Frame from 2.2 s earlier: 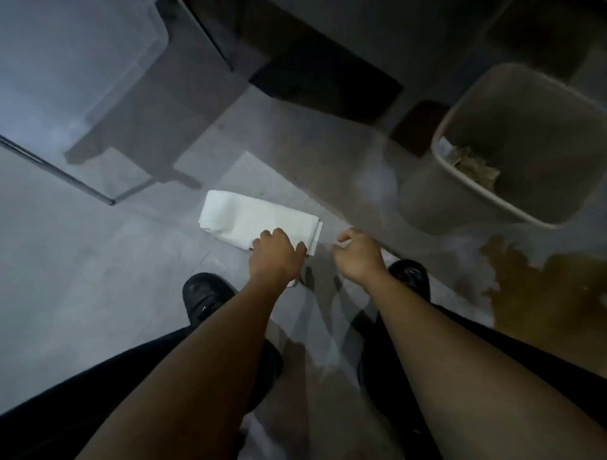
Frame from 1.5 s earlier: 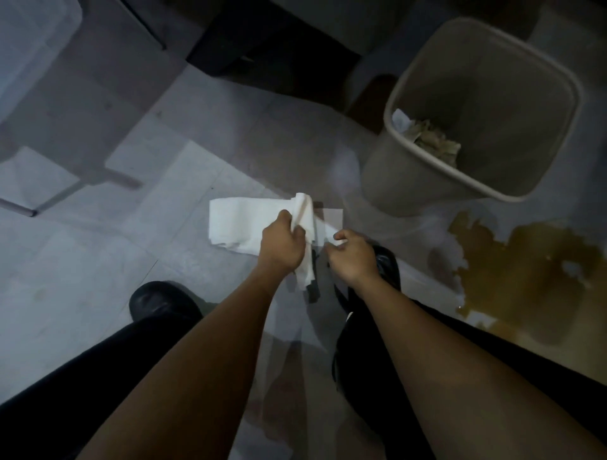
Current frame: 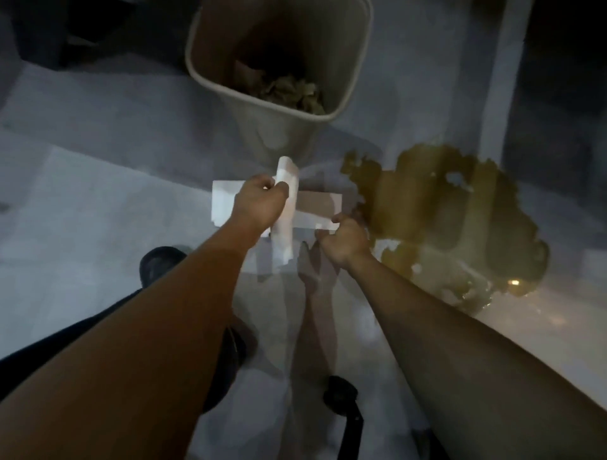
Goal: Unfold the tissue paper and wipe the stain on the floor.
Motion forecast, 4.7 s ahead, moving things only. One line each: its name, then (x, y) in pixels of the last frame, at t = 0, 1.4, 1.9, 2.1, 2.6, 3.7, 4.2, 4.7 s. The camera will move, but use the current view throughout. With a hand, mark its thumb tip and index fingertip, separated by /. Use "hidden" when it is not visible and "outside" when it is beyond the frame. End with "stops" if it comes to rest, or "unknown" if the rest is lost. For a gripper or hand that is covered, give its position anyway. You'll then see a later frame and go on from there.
folded white tissue paper strip: (280, 209) (260, 199) (245, 186) (240, 186) (232, 164) (207, 160) (173, 166) (174, 173)
left hand: (286, 185)/(284, 194) (194, 186)/(205, 189) (267, 176)/(243, 166) (301, 197)/(266, 167) (176, 156)/(185, 149) (137, 151)/(144, 145) (193, 174)/(177, 158) (212, 178)/(181, 170)
right hand: (319, 226)/(331, 218) (386, 190)/(391, 181) (379, 193)/(387, 178) (373, 199)/(379, 185) (310, 177)/(313, 169) (474, 175)/(488, 174) (273, 167)/(280, 165) (282, 194)/(326, 192)

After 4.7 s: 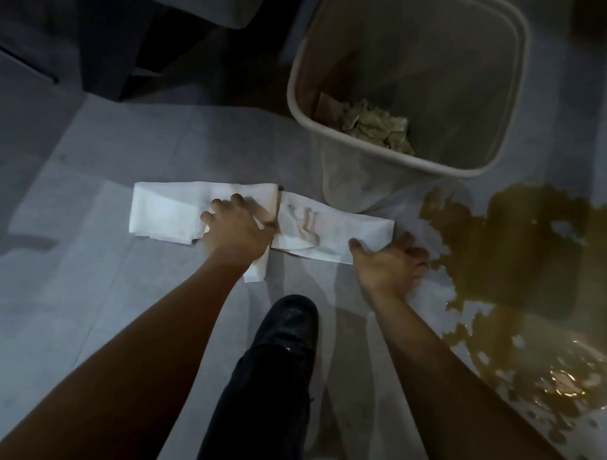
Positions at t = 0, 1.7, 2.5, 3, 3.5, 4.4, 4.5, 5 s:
folded white tissue paper strip: (232, 213) (250, 228) (254, 227) (252, 230) (303, 231) (243, 220) (238, 220) (246, 224)
left hand: (274, 220)/(238, 209) (253, 252)/(248, 250) (321, 264)/(329, 212) (291, 233)/(258, 204) (228, 214)/(241, 212) (220, 222)/(207, 210) (215, 227)/(209, 217) (228, 220)/(217, 208)
right hand: (352, 241)/(404, 240) (255, 248)/(269, 239) (377, 243)/(368, 240) (357, 250)/(369, 241) (457, 248)/(463, 246) (280, 213)/(298, 216) (288, 218)/(331, 211) (306, 234)/(315, 224)

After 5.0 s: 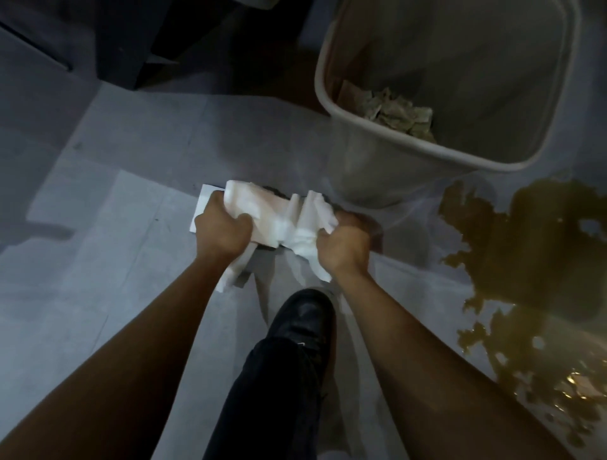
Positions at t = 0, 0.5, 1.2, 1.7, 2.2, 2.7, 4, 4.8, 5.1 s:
folded white tissue paper strip: (261, 216) (279, 224) (271, 220) (267, 220) (268, 222) (274, 233) stops
crumpled tissue wad: hidden hidden hidden hidden hidden (431, 271) (474, 225) (474, 269) (500, 204)
left hand: (244, 212)/(232, 200) (260, 218)/(259, 222) (243, 214)/(239, 214) (248, 217)/(245, 215) (250, 220)/(252, 221) (311, 211)/(288, 178) (443, 228)/(445, 217) (419, 257)/(426, 214) (410, 285)/(435, 219)
right hand: (321, 228)/(331, 217) (361, 252)/(350, 243) (387, 248)/(380, 246) (310, 270)/(329, 219) (367, 261)/(359, 256) (430, 275)/(444, 252) (467, 243)/(461, 216) (491, 303)/(466, 270) (514, 227)/(503, 208)

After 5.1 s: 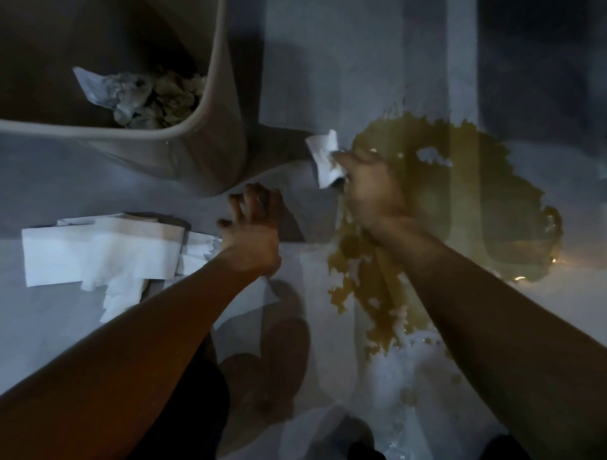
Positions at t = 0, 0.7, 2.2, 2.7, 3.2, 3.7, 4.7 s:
crumpled tissue wad: (328, 158) (345, 231) (387, 298) (389, 254) (345, 262) (357, 199) (327, 319)
left hand: (273, 262)/(277, 189) (275, 258)/(278, 192) (267, 250)/(278, 193) (267, 252)/(276, 193) (261, 254)/(277, 193) (264, 245)/(278, 193) (265, 248)/(277, 193)
right hand: (345, 177)/(334, 160) (367, 248)/(352, 230) (387, 307)/(374, 293) (394, 265)/(386, 246) (354, 271)/(350, 251) (358, 219)/(354, 200) (337, 329)/(322, 320)

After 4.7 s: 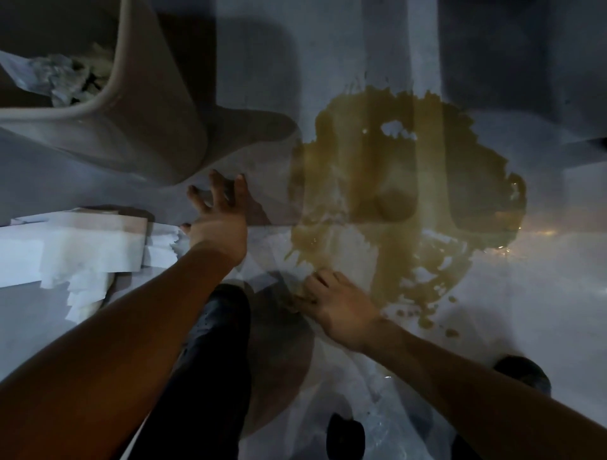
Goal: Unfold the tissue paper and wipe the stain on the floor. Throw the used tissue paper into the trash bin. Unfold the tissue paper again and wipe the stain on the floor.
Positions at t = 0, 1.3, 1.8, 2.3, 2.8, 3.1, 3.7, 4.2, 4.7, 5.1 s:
folded white tissue paper strip: (83, 248) (83, 248) (83, 248) (83, 248) (89, 241) (98, 243) (115, 221) (122, 247) (109, 251) (102, 252)
crumpled tissue wad: (299, 300) (322, 230) (329, 181) outside hidden hidden hidden hidden hidden hidden
left hand: (234, 234)/(241, 177) (226, 234)/(241, 176) (245, 231)/(248, 190) (168, 227)/(155, 213) (136, 244)/(81, 233) (143, 260)/(79, 242) (33, 244)/(38, 233) (5, 295)/(14, 290) (163, 232)/(128, 226) (140, 240)/(131, 255)
right hand: (308, 308)/(294, 300) (338, 236)/(322, 230) (341, 188)/(341, 178) outside (194, 119)/(194, 102) (168, 256)/(184, 235) (220, 189)/(218, 192) (327, 145)/(335, 145) (248, 177)/(249, 175) (248, 169)/(248, 171)

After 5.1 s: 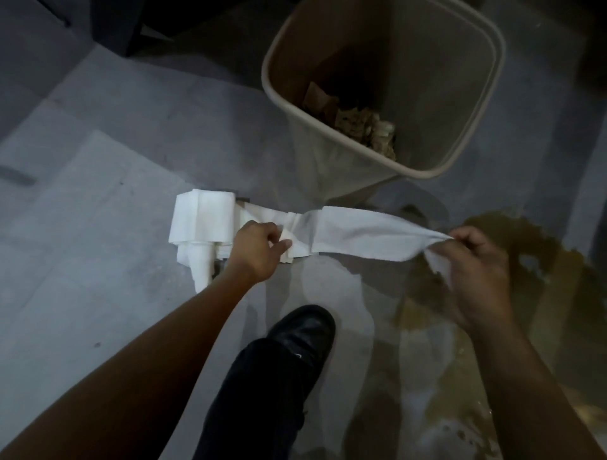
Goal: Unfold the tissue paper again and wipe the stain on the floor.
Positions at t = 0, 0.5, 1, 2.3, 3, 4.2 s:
folded white tissue paper strip: (247, 228) (293, 226) (269, 224) (243, 226) (251, 220) (216, 222)
left hand: (287, 238)/(275, 245) (266, 205)/(272, 205) (180, 220)/(168, 216) (234, 226)/(215, 204) (195, 213)/(188, 207) (246, 227)/(212, 202)
right hand: (430, 242)/(438, 247) (554, 282)/(558, 274) (572, 287)/(584, 284) (323, 224)/(385, 224) (455, 244)/(458, 240) (294, 233)/(316, 233)

